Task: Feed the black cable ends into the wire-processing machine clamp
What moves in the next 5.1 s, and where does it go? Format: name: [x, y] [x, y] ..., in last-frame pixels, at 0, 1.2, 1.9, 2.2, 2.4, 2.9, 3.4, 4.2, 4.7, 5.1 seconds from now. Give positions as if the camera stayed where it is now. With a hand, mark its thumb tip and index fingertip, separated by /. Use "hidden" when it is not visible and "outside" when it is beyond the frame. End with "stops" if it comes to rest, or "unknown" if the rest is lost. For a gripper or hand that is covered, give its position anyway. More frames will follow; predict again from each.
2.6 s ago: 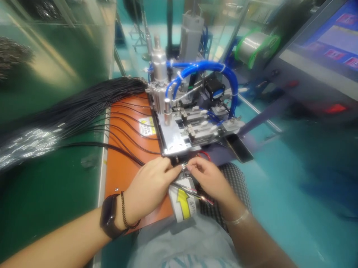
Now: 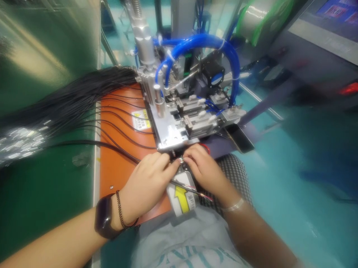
small bunch of black cables: [115, 148] [116, 149] [112, 150] [111, 156] [112, 154] [114, 151] [108, 147] [104, 151] [101, 155] [99, 158]
left hand: [168, 169]/[180, 162] [169, 171]/[176, 163] [164, 174]/[169, 174] [155, 188]/[165, 167] [156, 190]/[166, 167] [153, 183]/[164, 166] [147, 176]/[161, 164] [150, 179]/[157, 184] [164, 189]/[171, 182] [106, 156]/[107, 155]
right hand: [187, 157]/[183, 161] [186, 155]/[180, 156] [182, 156]/[184, 161] [185, 159]/[183, 157] [186, 160]/[182, 159] [182, 192]/[172, 192] [177, 197]/[166, 197] [189, 185]/[179, 182] [194, 189]/[190, 193] [207, 182]/[199, 186]

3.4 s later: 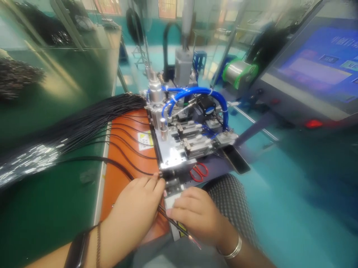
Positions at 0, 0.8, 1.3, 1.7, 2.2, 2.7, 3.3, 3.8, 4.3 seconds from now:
small bunch of black cables: [119, 165] [115, 169] [113, 172] [112, 176] [120, 190] [114, 221] [123, 170] [118, 163] [120, 167]
left hand: [149, 194]/[162, 183] [152, 197]/[158, 202] [165, 208]/[171, 202] [115, 174]/[117, 173] [139, 192]/[140, 194] outside [169, 192]/[184, 185] [167, 184]/[168, 186] [170, 184]/[166, 191]
right hand: [177, 216]/[167, 216] [188, 205]/[179, 202] [192, 209]/[188, 212] [203, 201]/[196, 204] [225, 228]/[217, 224] unknown

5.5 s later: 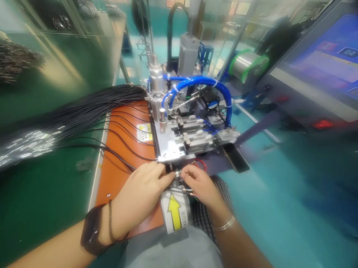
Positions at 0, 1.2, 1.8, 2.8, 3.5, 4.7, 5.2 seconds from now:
small bunch of black cables: [119, 157] [118, 157] [119, 156] [115, 159] [111, 160] [106, 163] [107, 162]
left hand: [165, 180]/[175, 176] [164, 183]/[176, 177] [164, 184]/[178, 175] [161, 184]/[166, 185] [155, 206]/[159, 190] [167, 187]/[169, 190] [165, 185]/[169, 188]
right hand: [182, 174]/[182, 178] [182, 173]/[180, 171] [179, 171]/[180, 174] [180, 173]/[181, 176] [181, 204]/[169, 200] [182, 178]/[182, 176] [185, 179]/[184, 171]

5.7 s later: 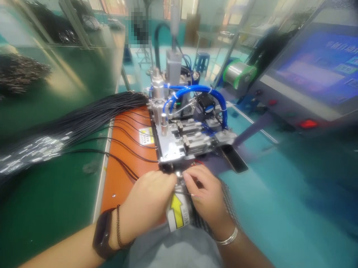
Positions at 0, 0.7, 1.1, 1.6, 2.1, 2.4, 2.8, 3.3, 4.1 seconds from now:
small bunch of black cables: [122, 162] [125, 160] [127, 155] [127, 155] [126, 154] [127, 155] [126, 154] [123, 158] [117, 158]
left hand: [167, 187]/[172, 190] [166, 184]/[177, 179] [163, 177]/[177, 173] [164, 179]/[177, 175] [164, 183]/[177, 176] [165, 183]/[178, 176] [153, 180]/[160, 185] [157, 193]/[164, 188] [154, 192]/[160, 188]
right hand: [186, 174]/[183, 180] [180, 173]/[181, 178] [183, 174]/[184, 179] [181, 174]/[184, 180] [182, 173]/[183, 175] [181, 171]/[182, 175] [183, 172]/[177, 170] [182, 172]/[181, 173] [190, 201]/[178, 203]

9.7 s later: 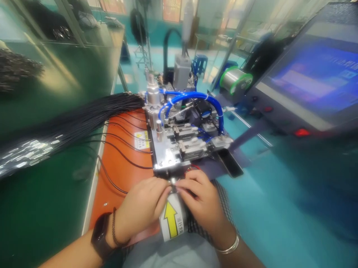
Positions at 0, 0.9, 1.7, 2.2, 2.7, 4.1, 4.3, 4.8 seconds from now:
left hand: [168, 191]/[169, 191] [167, 188]/[167, 189] [162, 187]/[172, 178] [158, 186]/[169, 183] [162, 189]/[174, 182] [159, 193]/[166, 189] [158, 193]/[162, 195] [155, 199]/[160, 197]
right hand: [181, 186]/[174, 186] [184, 174]/[179, 176] [179, 177]/[178, 184] [179, 182]/[179, 186] [177, 177]/[177, 179] [177, 176]/[175, 176] [176, 176]/[177, 180] [175, 177]/[178, 183]

